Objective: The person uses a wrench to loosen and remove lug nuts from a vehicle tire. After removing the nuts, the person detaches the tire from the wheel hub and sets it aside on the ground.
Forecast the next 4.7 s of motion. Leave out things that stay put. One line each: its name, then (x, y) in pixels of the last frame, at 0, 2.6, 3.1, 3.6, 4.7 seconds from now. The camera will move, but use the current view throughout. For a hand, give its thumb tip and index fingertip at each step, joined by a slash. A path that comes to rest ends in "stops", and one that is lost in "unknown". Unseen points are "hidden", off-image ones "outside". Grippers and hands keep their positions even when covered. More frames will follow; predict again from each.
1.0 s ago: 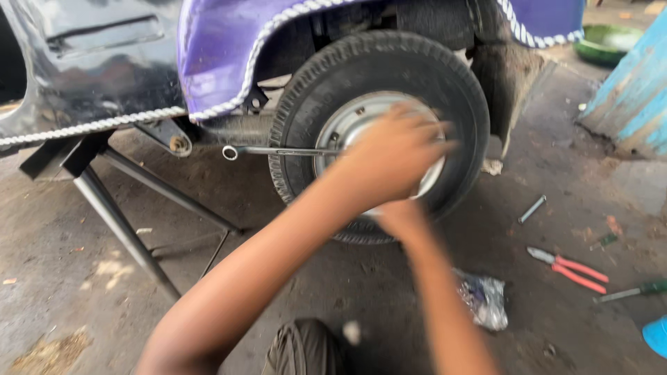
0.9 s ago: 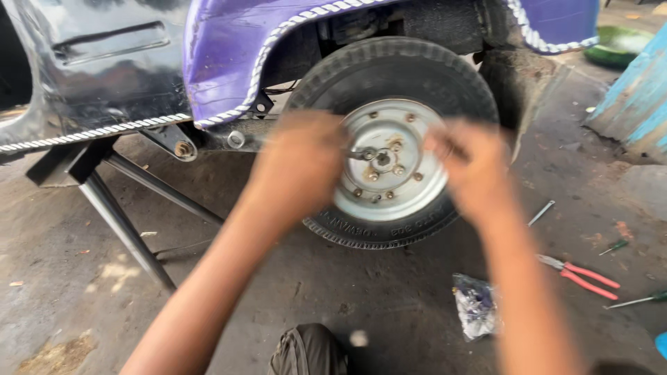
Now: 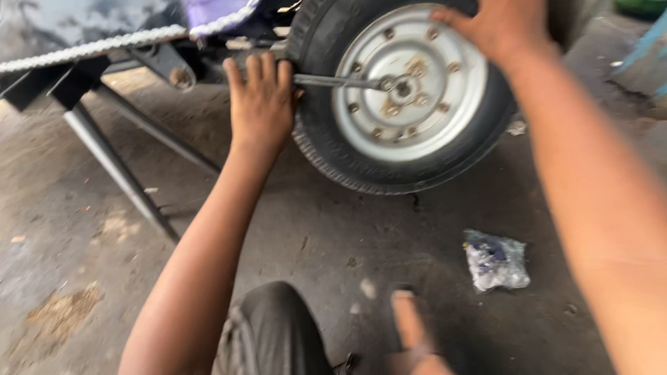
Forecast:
long silver ring wrench: (311, 80) (337, 141) (344, 143) (362, 139) (372, 121)
left hand: (298, 91)/(278, 71) (276, 192)/(277, 191) (255, 185)/(257, 183) (318, 156)/(319, 164) (339, 74)/(271, 33)

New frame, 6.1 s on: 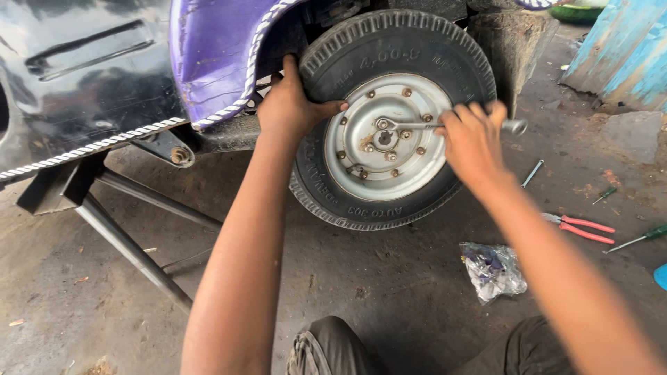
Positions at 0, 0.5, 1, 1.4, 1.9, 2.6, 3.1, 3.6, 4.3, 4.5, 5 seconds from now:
long silver ring wrench: (448, 126) (458, 117) (455, 116) (456, 113) (453, 105) (445, 99) (429, 85) (447, 76) (357, 84) (328, 157) (399, 179)
black tire on silver rim: (388, 125) (389, 138) (391, 146) (394, 150) (398, 150) (374, 146) (367, 141) (377, 122) (409, 146) stops
left hand: (346, 113)/(287, 52) (357, 109)/(298, 36) (350, 116)/(283, 53) (340, 119)/(270, 67) (329, 126)/(277, 93) (279, 114)/(273, 105) (272, 132)/(266, 120) (281, 102)/(277, 90) (202, 144)/(238, 121) (197, 140)/(236, 122) (244, 162)/(256, 156)
right hand: (439, 130)/(442, 125) (443, 123)/(457, 116) (440, 120)/(461, 100) (439, 117)/(459, 103) (434, 113)/(452, 93) (448, 90)/(470, 79) (451, 62)/(465, 62) (464, 60)/(481, 66) (366, 118)/(370, 102) (368, 146)/(357, 144) (388, 179)/(401, 166)

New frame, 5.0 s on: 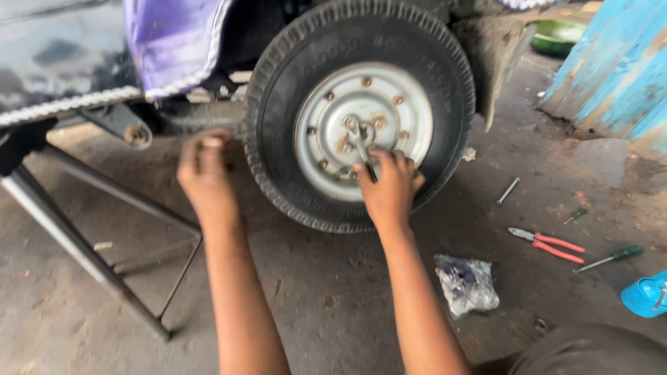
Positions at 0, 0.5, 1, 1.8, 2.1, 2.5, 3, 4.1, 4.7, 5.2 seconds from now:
long silver ring wrench: (369, 167) (416, 108) (330, 174) (414, 144) (429, 105) (388, 45) (402, 44) (304, 129) (381, 161) (393, 186)
left hand: (201, 140)/(216, 135) (272, 146)/(231, 121) (129, 224)/(147, 197) (290, 173)/(242, 151) (290, 171)/(242, 150) (291, 175)/(240, 156) (291, 134)/(232, 95) (255, 97)/(249, 66) (243, 102)/(235, 72) (248, 92)/(245, 68)
right hand: (360, 168)/(373, 154) (405, 112)/(429, 98) (358, 158)/(348, 160) (424, 136)/(416, 142) (431, 92)/(421, 102) (373, 44)/(383, 40) (388, 42)/(403, 52) (317, 130)/(323, 124) (360, 182)/(377, 167) (390, 171)/(381, 177)

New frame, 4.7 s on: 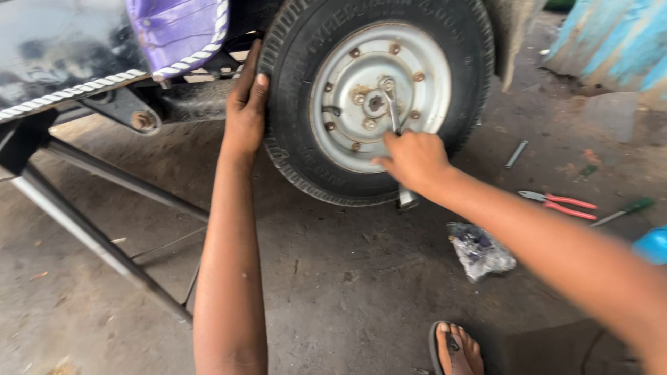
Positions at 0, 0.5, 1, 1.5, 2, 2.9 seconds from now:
long silver ring wrench: (397, 141) (408, 165) (369, 173) (364, 170) (332, 166) (329, 167)
left hand: (266, 74)/(256, 43) (271, 64)/(265, 40) (264, 88)/(257, 66) (253, 95)/(250, 77) (254, 99)/(250, 78) (262, 107)/(254, 89)
right hand: (376, 161)/(392, 147) (405, 151)/(396, 156) (369, 157)/(362, 170) (363, 156)/(357, 176) (338, 156)/(324, 164) (334, 155)/(322, 187)

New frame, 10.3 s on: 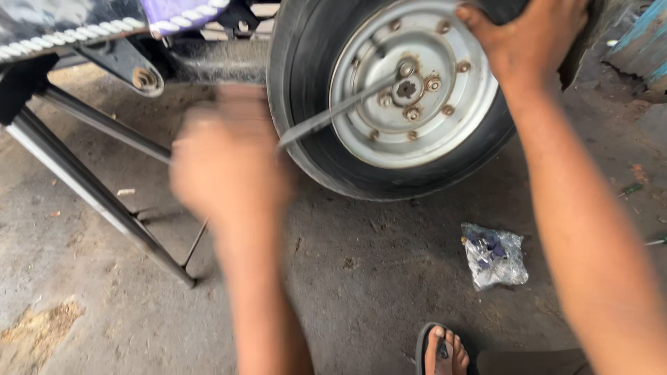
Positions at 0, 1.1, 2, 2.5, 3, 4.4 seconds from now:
long silver ring wrench: (328, 117) (452, 139) (451, 148) (449, 167) (397, 154) (384, 160)
black tire on silver rim: hidden (446, 72) (427, 69) (414, 80) (407, 86) (425, 82)
left hand: (259, 116)/(229, 134) (373, 60)/outside (353, 61)/(278, 10) unknown

